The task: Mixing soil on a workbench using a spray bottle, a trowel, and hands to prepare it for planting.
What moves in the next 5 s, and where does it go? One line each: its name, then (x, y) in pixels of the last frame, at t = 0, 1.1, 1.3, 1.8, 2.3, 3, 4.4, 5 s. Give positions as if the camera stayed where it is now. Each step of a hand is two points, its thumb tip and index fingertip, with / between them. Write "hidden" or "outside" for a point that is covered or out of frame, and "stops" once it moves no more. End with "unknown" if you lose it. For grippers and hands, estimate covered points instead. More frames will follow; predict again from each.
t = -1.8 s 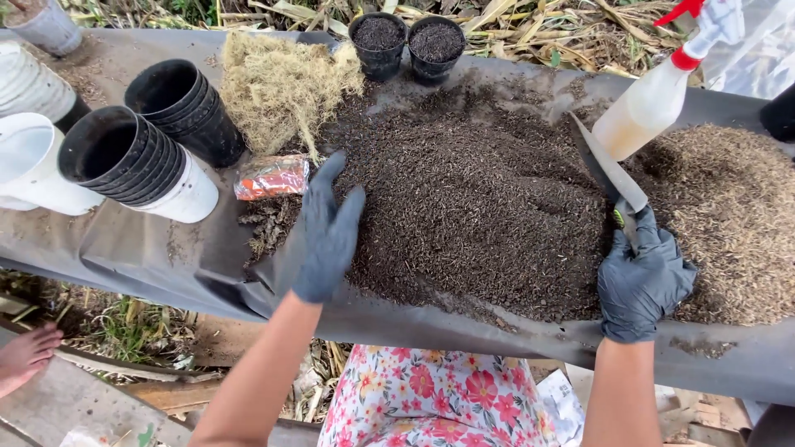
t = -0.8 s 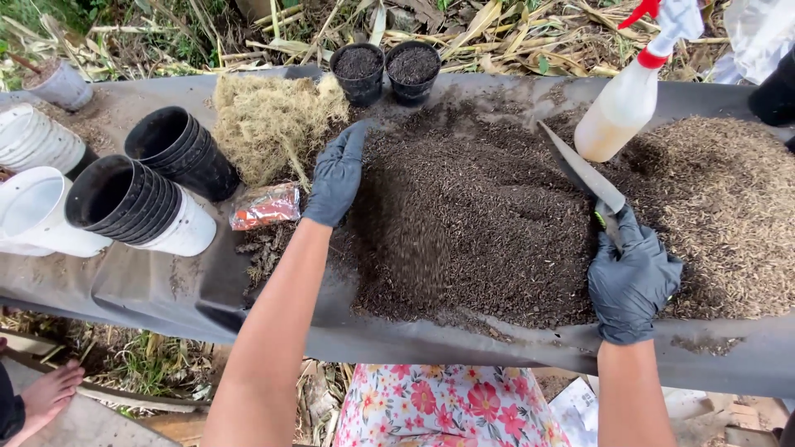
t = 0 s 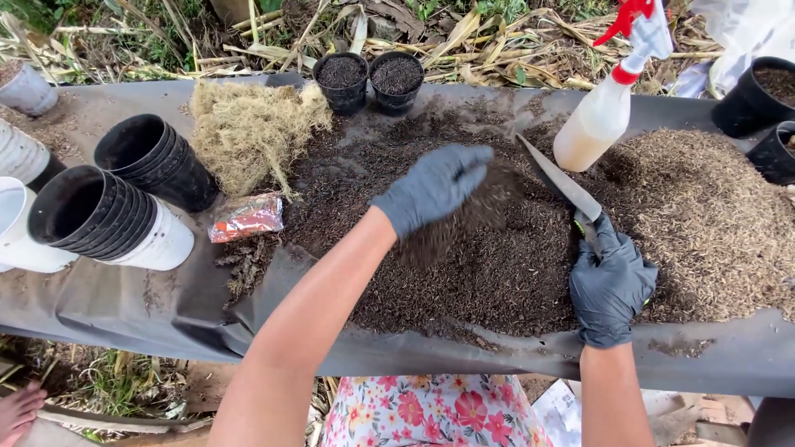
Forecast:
metal trowel with green handle: (580, 204) (540, 156) (519, 157) (487, 122) (453, 141) (494, 225) (443, 269) (538, 220)
left hand: (482, 173)/(495, 163) (357, 175)/(359, 151) (359, 172)/(359, 147) (354, 166)/(350, 144) (351, 159)/(350, 135) (355, 172)/(365, 149) (284, 161)/(339, 144) (285, 159)/(338, 144)
right hand: (589, 238)/(588, 210) (547, 169)/(554, 157) (525, 177)/(528, 160) (500, 130)/(497, 109) (473, 159)/(469, 140) (522, 245)/(514, 224) (481, 291)/(460, 255) (559, 251)/(556, 231)

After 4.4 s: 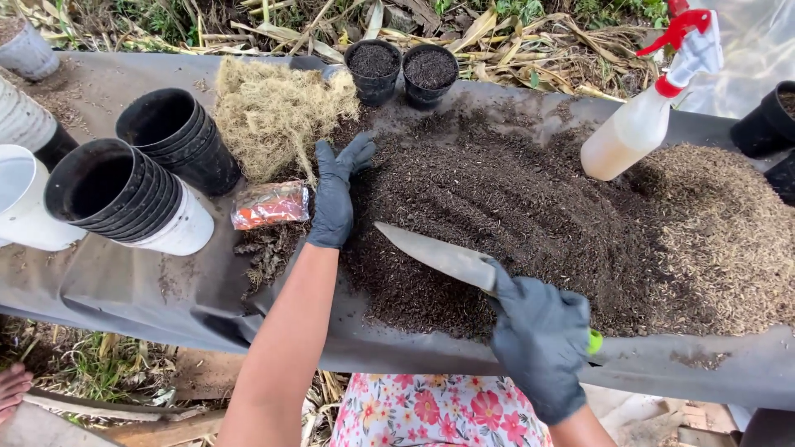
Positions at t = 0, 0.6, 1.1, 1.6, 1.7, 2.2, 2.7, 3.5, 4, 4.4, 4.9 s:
metal trowel with green handle: (476, 269) (572, 225) (592, 234) (627, 243) (661, 239) (652, 244) (598, 190) (547, 323) (465, 297) (502, 301) (466, 254)
left hand: (318, 148)/(371, 134) (321, 147)/(370, 134) (328, 148)/(374, 144) (330, 148)/(375, 148) (331, 147)/(376, 147) (334, 146)/(380, 147) (336, 148)/(379, 149) (341, 150)/(383, 153) (355, 151)/(384, 149) (354, 151)/(385, 149) (338, 149)/(376, 141)
right hand: (512, 293)/(498, 257) (592, 258)/(591, 238) (613, 257)/(618, 251) (638, 268)/(644, 251) (650, 257)/(665, 257) (659, 262)/(656, 269) (597, 216)/(604, 194) (561, 341)/(569, 309) (495, 311)/(481, 281) (519, 313)/(515, 305) (486, 267)/(490, 256)

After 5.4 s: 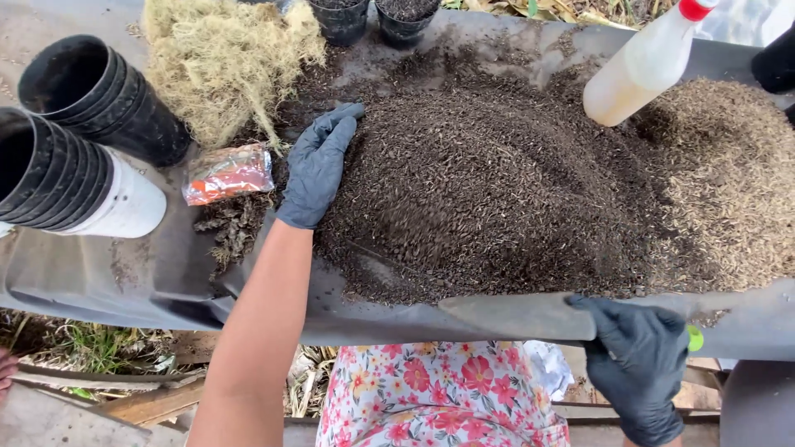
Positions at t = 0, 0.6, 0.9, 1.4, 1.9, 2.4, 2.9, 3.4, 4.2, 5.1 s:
metal trowel with green handle: (566, 319) (600, 189) (586, 191) (569, 97) (564, 86) (565, 166) (632, 131) (615, 153) (473, 90) (604, 234)
left hand: (351, 123)/(357, 109) (347, 118)/(357, 101) (383, 145)/(392, 112) (391, 93)/(372, 77) (404, 91)/(417, 71) (441, 179)/(449, 142) (383, 130)/(391, 98) (341, 108)/(349, 87) (344, 96)/(350, 75) (365, 164)/(388, 153)
right hand: (591, 330)/(576, 294) (596, 207)/(607, 195) (600, 225)/(610, 203) (578, 119)/(592, 113) (568, 123)/(567, 87) (593, 177)/(571, 142) (650, 158)/(652, 155) (615, 174)/(617, 161) (480, 112)/(474, 88) (626, 247)/(621, 226)

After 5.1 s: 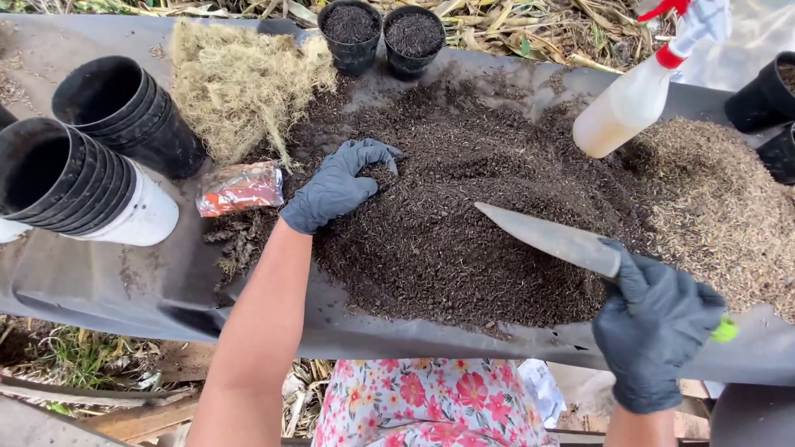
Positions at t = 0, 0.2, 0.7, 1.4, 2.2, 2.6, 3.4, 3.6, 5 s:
metal trowel with green handle: (596, 256) (564, 228) (557, 281) (463, 283) (535, 298) (629, 176) (531, 138) (536, 118) (563, 141)
left hand: (374, 182)/(397, 173) (386, 157)/(409, 144) (414, 179)/(398, 123) (354, 126)/(359, 109) (370, 152)/(377, 129) (369, 137)/(366, 124) (384, 140)/(395, 125) (399, 112)/(412, 95) (407, 147)/(422, 127)
right hand: (617, 268)/(612, 248) (592, 241)/(585, 219) (581, 306)/(571, 256) (469, 302)/(476, 275) (541, 315)/(544, 279) (620, 194)/(632, 216) (531, 149)/(535, 148) (539, 141)/(546, 124) (568, 156)/(568, 124)

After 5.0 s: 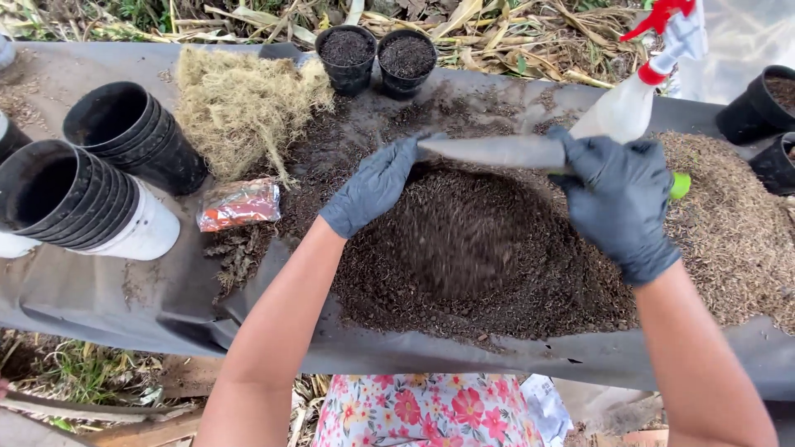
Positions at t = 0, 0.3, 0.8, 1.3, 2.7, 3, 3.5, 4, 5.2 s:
metal trowel with green handle: (547, 154) (565, 221) (569, 272) (510, 216) (516, 322) (469, 332) (596, 200) (593, 201) (585, 218)
left hand: (399, 163)/(413, 143) (422, 207)/(430, 174) (386, 165)/(403, 144) (374, 146)/(390, 140) (333, 125)/(392, 142) (335, 125)/(394, 143) (342, 130)/(392, 142) (336, 202)/(319, 160) (436, 226)/(455, 211)
right hand: (553, 168)/(551, 138) (602, 234)/(570, 199) (585, 280)/(579, 262) (530, 232)/(529, 224) (521, 342)/(524, 314) (487, 360)/(477, 314) (577, 223)/(595, 217) (588, 220)/(602, 230) (576, 232)/(603, 224)

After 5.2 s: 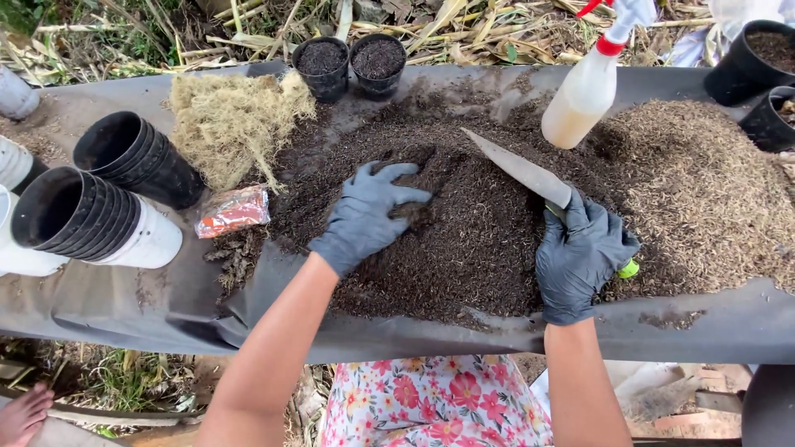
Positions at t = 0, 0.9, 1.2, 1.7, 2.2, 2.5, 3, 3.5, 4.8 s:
metal trowel with green handle: (553, 192) (588, 195) (523, 214) (594, 162) (478, 112) (433, 118) (531, 122) (544, 135) (405, 130)
left hand: (409, 215)/(427, 199) (360, 174)/(370, 148) (361, 176)/(367, 150) (363, 176)/(367, 150) (329, 149)/(326, 133) (318, 154)/(314, 135) (332, 155)/(329, 130) (356, 167)/(368, 159) (309, 149)/(314, 136)
right hand: (546, 208)/(571, 197) (609, 197)/(606, 197) (565, 233)/(528, 191) (589, 175)/(594, 167) (490, 126)/(488, 121) (435, 134)/(437, 122) (538, 130)/(545, 118) (545, 148)/(544, 141) (419, 146)/(414, 135)

